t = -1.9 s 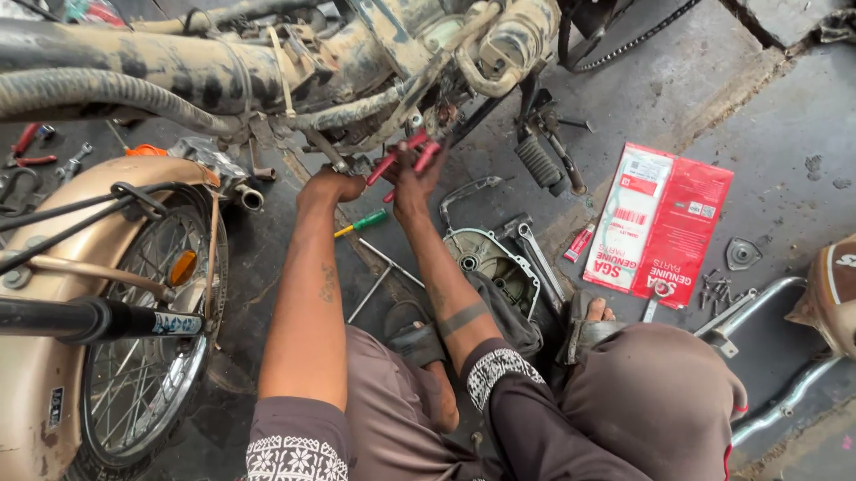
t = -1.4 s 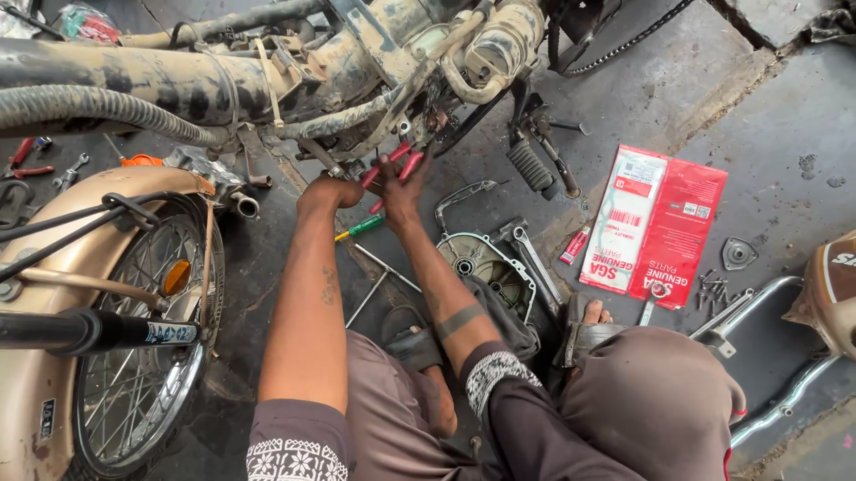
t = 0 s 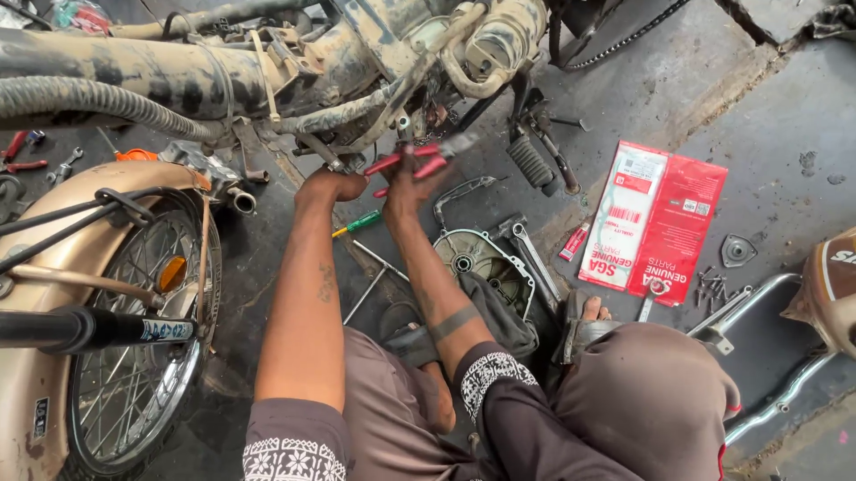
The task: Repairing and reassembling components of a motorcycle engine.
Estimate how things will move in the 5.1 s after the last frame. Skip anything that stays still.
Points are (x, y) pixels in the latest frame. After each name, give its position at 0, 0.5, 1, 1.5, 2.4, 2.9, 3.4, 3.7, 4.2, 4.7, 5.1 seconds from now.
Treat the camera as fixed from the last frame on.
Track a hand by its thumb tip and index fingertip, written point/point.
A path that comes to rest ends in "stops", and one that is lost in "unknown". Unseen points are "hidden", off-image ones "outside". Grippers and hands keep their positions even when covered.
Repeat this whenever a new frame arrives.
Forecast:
red-handled pliers: (425, 155) (420, 158) (415, 157) (384, 277) (416, 266) stops
gray cloth rag: (500, 317) (500, 317) (500, 317) (500, 317) (522, 305) (498, 314) (492, 361) stops
silver engine side cover: (481, 271) (481, 271) (481, 271) (481, 271) (481, 271) (481, 271) (476, 288) (476, 275) (480, 255) (470, 267) (466, 275)
red and white SGA parts packet: (653, 223) (653, 223) (653, 223) (653, 223) (653, 223) (653, 223) (653, 223) (652, 217) (648, 201) (654, 197) (667, 207)
left hand: (364, 177)/(335, 175) (371, 197)/(350, 186) (364, 204)/(348, 181) (376, 205)/(363, 155) (525, 301)/(535, 285) (481, 306)/(483, 292) (485, 306)/(497, 288) (510, 317)/(524, 286) (505, 306)/(514, 279) (508, 300)/(516, 269) (503, 316)/(509, 286)
right hand: (398, 148)/(430, 144) (392, 153)/(443, 147) (387, 155)/(434, 145) (375, 280)/(401, 245) (538, 275)/(519, 270) (512, 285)/(518, 281) (529, 270)/(543, 273) (588, 254)/(594, 255) (617, 234)/(602, 239) (599, 229)/(596, 231) (565, 257)/(570, 243)

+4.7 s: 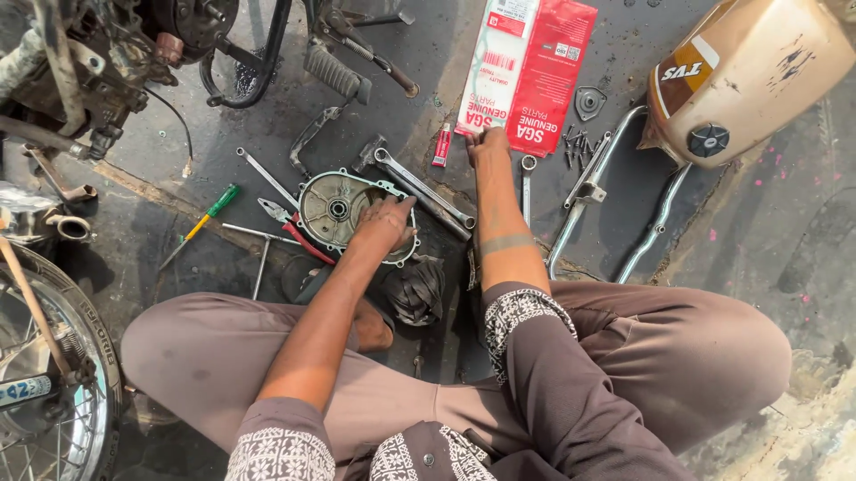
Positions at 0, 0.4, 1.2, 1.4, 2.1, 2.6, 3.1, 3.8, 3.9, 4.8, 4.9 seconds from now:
gray cloth rag: (416, 291) (416, 291) (416, 291) (416, 291) (416, 291) (416, 291) (416, 291) (452, 304) (452, 306) outside (389, 387)
silver engine side cover: (353, 214) (356, 226) (370, 241) (365, 248) (482, 73) (472, 82) (487, 64) stops
red and white SGA parts packet: (526, 72) (532, 77) (563, 88) stops
small triangular metal plate: (588, 103) (588, 103) (588, 103) (588, 103) (588, 103) (588, 103) (588, 103) (614, 122) (613, 123) outside outside
left hand: (414, 232)/(412, 198) (416, 250)/(413, 218) (379, 249)/(374, 242) (373, 265)/(362, 254) (395, 270)/(378, 255) (417, 262)/(403, 238) (408, 265)/(399, 232) (446, 311)/(457, 297) (448, 304)/(458, 298) (327, 460)/(307, 431) (305, 377)/(305, 335)
right hand: (490, 127)/(488, 130) (462, 167)/(461, 151) (410, 221)/(434, 199) (417, 220)/(437, 199) (508, 95)/(517, 106) (506, 74)/(513, 95) unknown

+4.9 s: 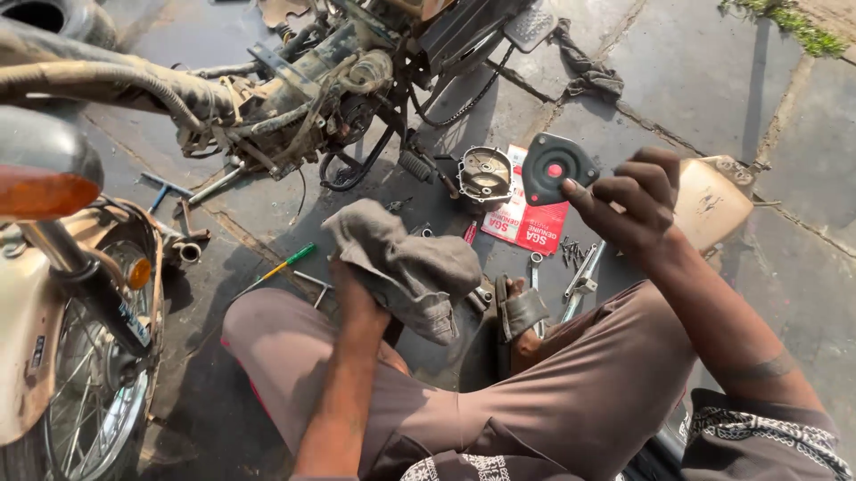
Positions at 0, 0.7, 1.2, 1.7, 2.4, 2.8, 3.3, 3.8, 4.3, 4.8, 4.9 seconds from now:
gray cloth rag: (401, 267) (423, 240) (438, 235) (441, 235) (422, 233) (424, 236) (409, 274) (404, 300) stops
small triangular metal plate: (555, 170) (435, 197) (388, 208) (410, 196) (427, 205) (418, 197) (406, 196) (383, 137) (368, 147) (365, 128) (366, 130)
left hand: (352, 240)/(358, 223) (399, 212)/(402, 203) (373, 203)/(381, 203) (411, 203)/(417, 197) (417, 204)/(420, 196) (399, 204)/(406, 207) (411, 219)/(377, 208) (382, 147)/(383, 151) (370, 153)/(367, 144) (350, 128)/(340, 119) (354, 135)/(339, 121)
right hand: (562, 187)/(561, 190) (418, 212)/(434, 201) (425, 209)/(426, 209) (434, 196)/(441, 186) (432, 195)/(432, 193) (435, 200)/(431, 187) (426, 188)/(428, 186) (388, 143)/(393, 124) (366, 149)/(379, 132) (359, 138)/(380, 120) (359, 137)/(380, 120)

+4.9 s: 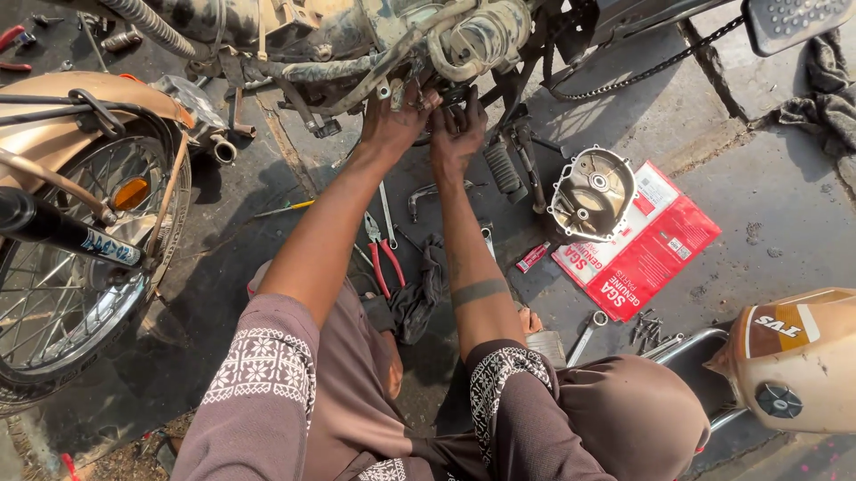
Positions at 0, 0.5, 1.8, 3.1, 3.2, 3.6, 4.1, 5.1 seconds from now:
small triangular metal plate: (451, 95) (449, 93) hidden (493, 71) (493, 71) (493, 71) (493, 71) hidden
few small dark screws: (646, 330) (646, 330) (646, 330) (694, 324) (695, 322) (696, 317) hidden hidden
left hand: (432, 98)/(420, 72) (436, 94)/(427, 87) (425, 88)/(421, 66) (596, 167)/(559, 135) (594, 167)/(556, 139) (592, 174)/(558, 146) (618, 187)/(571, 146) unknown
right hand: (436, 106)/(475, 85) (436, 101)/(476, 80) (441, 115)/(466, 96) (673, 324)/(681, 325) (672, 326)/(678, 324) (681, 327)/(685, 318) (687, 307)/(689, 305) (675, 242)/(696, 235)

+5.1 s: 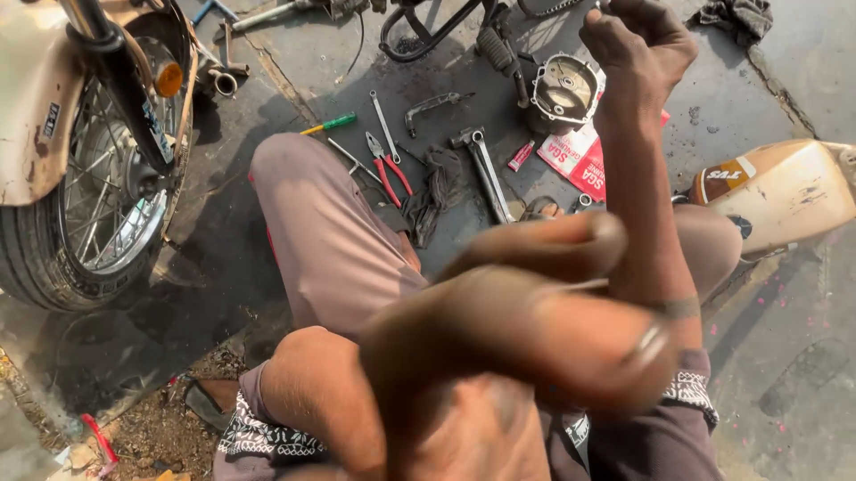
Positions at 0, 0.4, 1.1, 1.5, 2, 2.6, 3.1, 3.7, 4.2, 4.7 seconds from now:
right hand: (595, 17)/(608, 11) (527, 109)/(537, 96) (467, 74)/(475, 70) (447, 16)/(448, 18) outside outside outside outside outside (444, 4)/(449, 2)

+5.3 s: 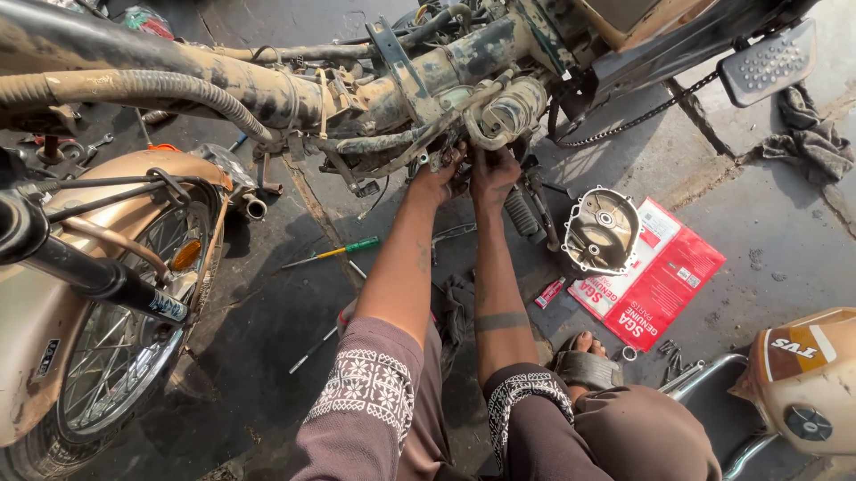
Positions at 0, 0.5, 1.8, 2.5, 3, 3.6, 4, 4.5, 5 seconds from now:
left hand: (459, 151)/(460, 148) (458, 147)/(458, 142) (456, 147)/(457, 140) (444, 139)/(456, 142) (453, 141)/(457, 142) (456, 141)/(459, 146) stops

